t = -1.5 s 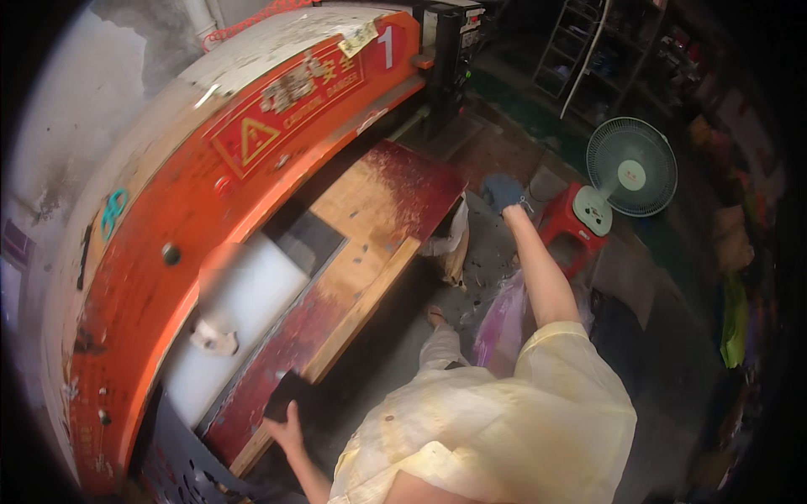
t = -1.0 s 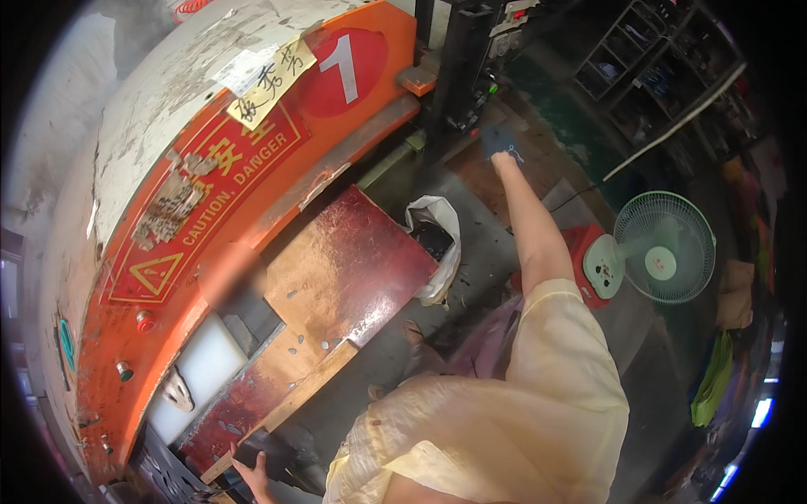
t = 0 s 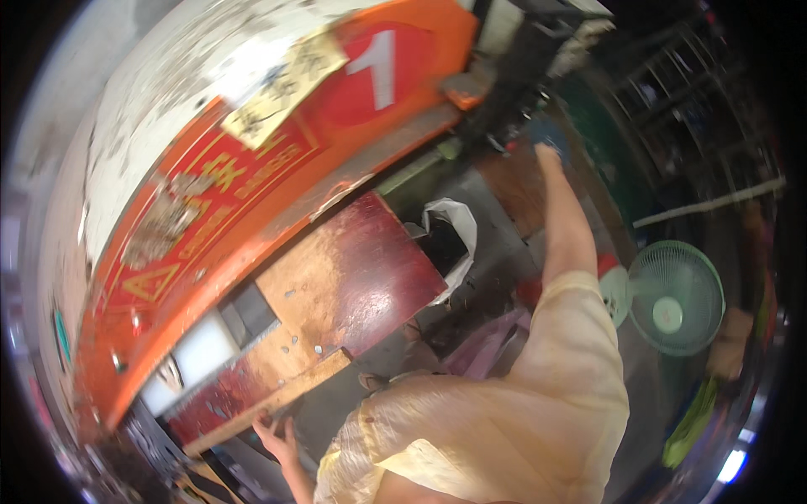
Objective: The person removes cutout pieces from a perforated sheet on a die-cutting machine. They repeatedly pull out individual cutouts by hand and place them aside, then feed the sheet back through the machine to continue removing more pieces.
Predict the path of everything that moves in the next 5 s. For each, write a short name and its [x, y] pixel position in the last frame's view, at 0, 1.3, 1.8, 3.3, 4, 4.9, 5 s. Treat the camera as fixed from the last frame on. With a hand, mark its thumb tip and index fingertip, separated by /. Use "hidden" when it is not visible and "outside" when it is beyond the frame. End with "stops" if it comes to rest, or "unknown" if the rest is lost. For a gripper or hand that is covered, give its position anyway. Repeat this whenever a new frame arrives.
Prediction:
red wooden sliding table: [258, 369] [258, 369] [258, 369] [258, 369] [258, 369] [252, 341] [249, 342]
left hand: [289, 417]/[279, 415] [304, 406]/[302, 400] [304, 405]/[299, 400] [297, 392]/[280, 382] [295, 387]/[290, 385] [305, 372]/[298, 371] [305, 371]/[297, 370]
right hand: [528, 129]/[532, 130] [521, 127]/[528, 124] [527, 122]/[518, 123] [500, 186]/[493, 188] [537, 182]/[530, 180] [554, 86]/[559, 84] [554, 84]/[559, 82]

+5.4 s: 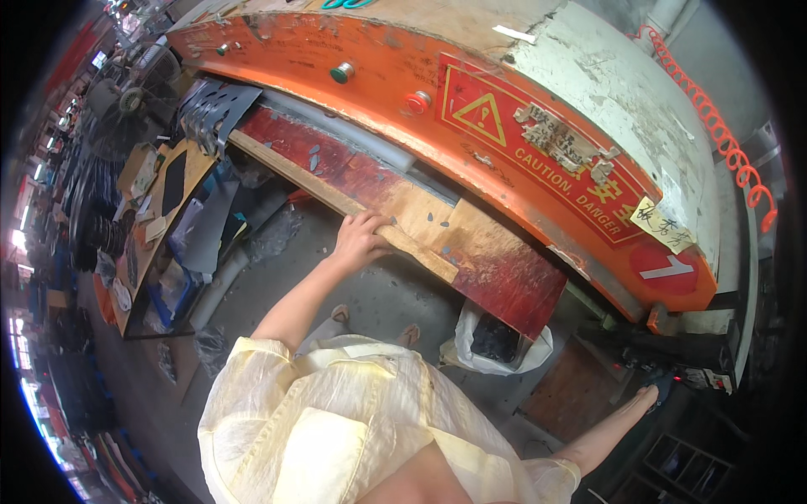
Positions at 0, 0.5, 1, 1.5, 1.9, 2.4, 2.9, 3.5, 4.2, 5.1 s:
small black rectangular sheet: hidden hidden hidden [385, 249] [382, 248] [382, 247] [402, 249] [592, 403] [634, 412] [520, 329]
red wooden sliding table: [372, 186] [372, 177] [356, 190] stops
left hand: [385, 255]/[385, 247] [389, 250]/[390, 244] [380, 249]/[377, 239] [379, 246]/[383, 228] [382, 249]/[384, 229] [382, 250]/[383, 228] [399, 252]/[405, 238] [594, 394]/[604, 392] [622, 402]/[629, 399] [504, 354]/[504, 342]
right hand: [664, 362]/[665, 366] [653, 369]/[655, 371] [569, 380]/[567, 374] [682, 434]/[680, 434] [492, 304]/[488, 303] [592, 349]/[594, 351] [595, 350]/[597, 360] [579, 366]/[583, 371] [579, 351]/[580, 355] [569, 412]/[571, 419]

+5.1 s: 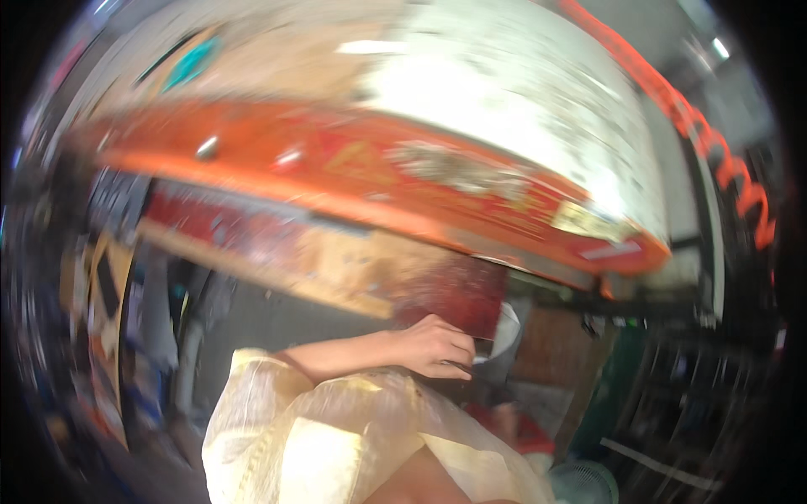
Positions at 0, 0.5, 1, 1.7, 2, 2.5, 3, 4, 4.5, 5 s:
small black rectangular sheet: [472, 349] [203, 374] [132, 302] [148, 242] [149, 247] [146, 240] [169, 218] [133, 195] [135, 220] [151, 228]
wooden cutting die: hidden hidden [270, 162] [270, 162] [264, 151] [328, 171] [425, 239] [353, 242] stops
grey perforated sheet: [119, 202] [119, 202] [119, 202] [119, 202] [119, 202] [119, 202] [119, 202] [114, 168] [112, 169] [119, 167]
red wooden sliding table: [271, 242] [271, 242] [211, 197] [116, 208] stops
left hand: [463, 377]/[460, 366] [202, 375]/[196, 372] [132, 308]/[125, 299] [149, 245]/[145, 225] [152, 247]/[149, 230] [147, 243]/[145, 225] [170, 213]/[171, 204] [130, 186]/[139, 188] [128, 202]/[134, 199] [131, 209]/[135, 194]
right hand: [553, 378]/[556, 382] [310, 334]/[322, 330] [211, 247]/[216, 227] [205, 206]/[233, 181] [228, 173]/[270, 141] [293, 187]/[335, 170] [383, 243]/[414, 241] [146, 210]/[159, 207] [161, 212]/[159, 218] [159, 218]/[166, 223]

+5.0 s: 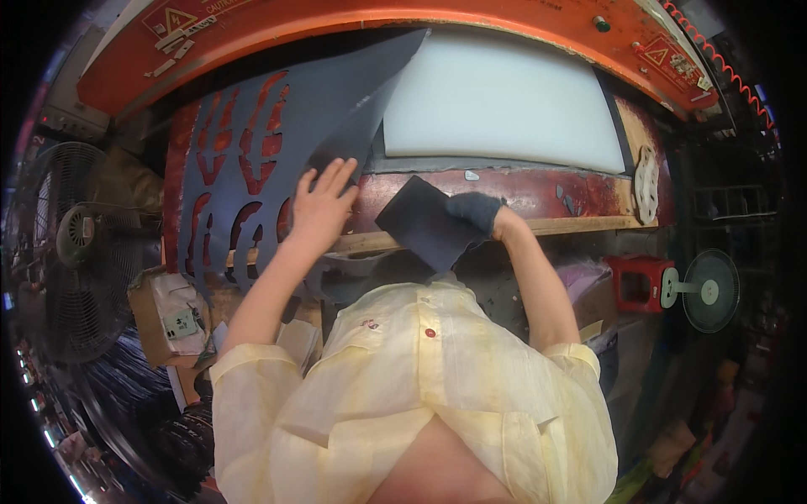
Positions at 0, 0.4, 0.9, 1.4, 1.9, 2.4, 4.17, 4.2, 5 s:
small black rectangular sheet: [430, 223] [413, 203] [416, 187] [428, 183] [437, 185] [440, 179] stops
white plastic cutting board: [502, 103] [502, 103] [502, 103] [502, 103] [498, 106] [500, 111] [482, 132] [483, 131] [494, 120]
grey perforated sheet: [288, 151] [287, 148] [288, 148] [294, 147] [290, 148] [270, 143] stops
left hand: [345, 214]/[351, 186] [326, 202]/[312, 179] [372, 185]/[346, 191] [372, 195]/[361, 197] [390, 156]/[366, 152] [376, 138]/[367, 147] [387, 124]/[377, 139] [385, 123]/[377, 139] [375, 107]/[391, 123]
right hand: [446, 204]/[439, 209] [428, 184]/[427, 193] [442, 164]/[426, 172] [460, 159]/[454, 158] [459, 179]/[451, 181] [488, 181]/[491, 183] [618, 153]/[624, 159] [619, 152]/[624, 155] [624, 181]/[615, 180]

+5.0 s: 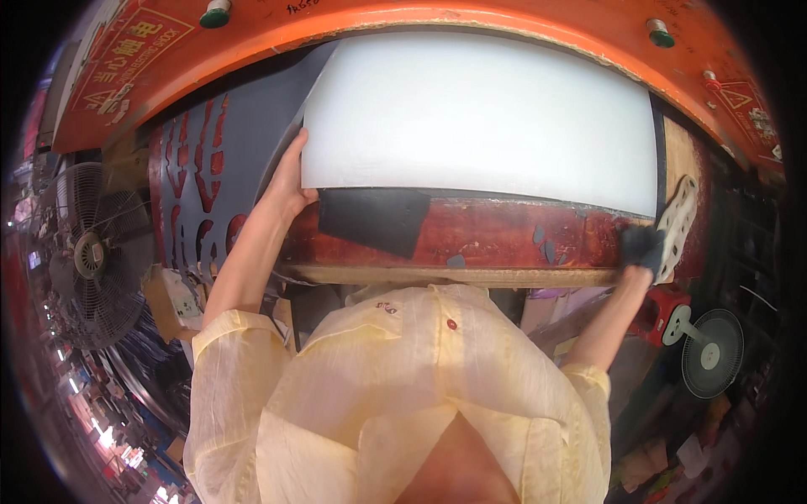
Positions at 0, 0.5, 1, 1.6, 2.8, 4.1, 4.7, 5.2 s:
small black rectangular sheet: [373, 219] [374, 217] [368, 210] [355, 203] [345, 196] [359, 191] [368, 184] hidden
left hand: [309, 127]/[330, 143] [316, 123]/[334, 137] [318, 121]/[337, 140] [318, 127]/[332, 138] [323, 132]/[335, 147] [318, 132]/[329, 144] [325, 133]/[338, 144] [324, 137]/[337, 146]
right hand: [644, 224]/[632, 220] [399, 249]/[427, 223] [408, 226]/[421, 211] [375, 208]/[385, 192] [344, 197]/[363, 194] [395, 188]/[437, 184] [432, 190]/[442, 191] [462, 163]/[453, 189]

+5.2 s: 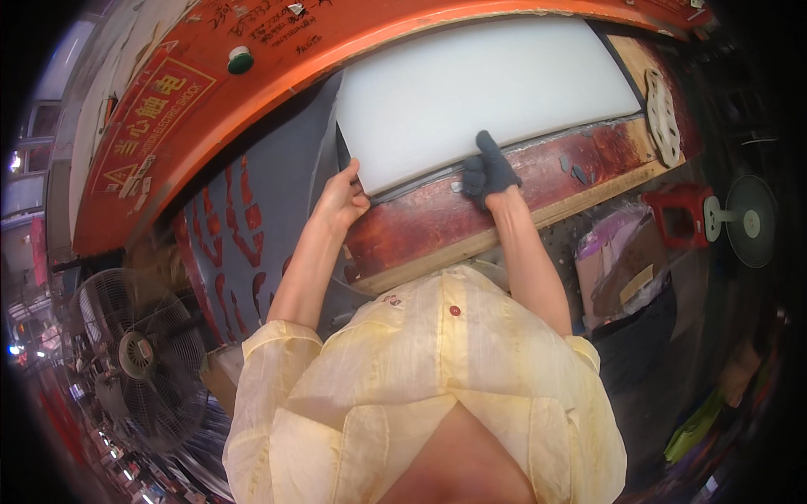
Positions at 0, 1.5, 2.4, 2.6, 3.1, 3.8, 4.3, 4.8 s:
grey perforated sheet: [255, 214] [255, 214] [255, 214] [255, 214] [268, 238] [271, 251] stops
left hand: [354, 157]/[367, 164] [361, 172]/[346, 164] [358, 167]/[346, 165] [350, 165]/[347, 165] [310, 165]/[335, 164] [354, 169]/[341, 154] [339, 150]/[349, 154] [371, 166]/[369, 165]
right hand: [477, 136]/[480, 160] [474, 134]/[491, 164] [470, 137]/[482, 161] [472, 132]/[483, 160] [472, 133]/[484, 160] [475, 135]/[492, 159] [475, 130]/[495, 160] [480, 128]/[498, 163]

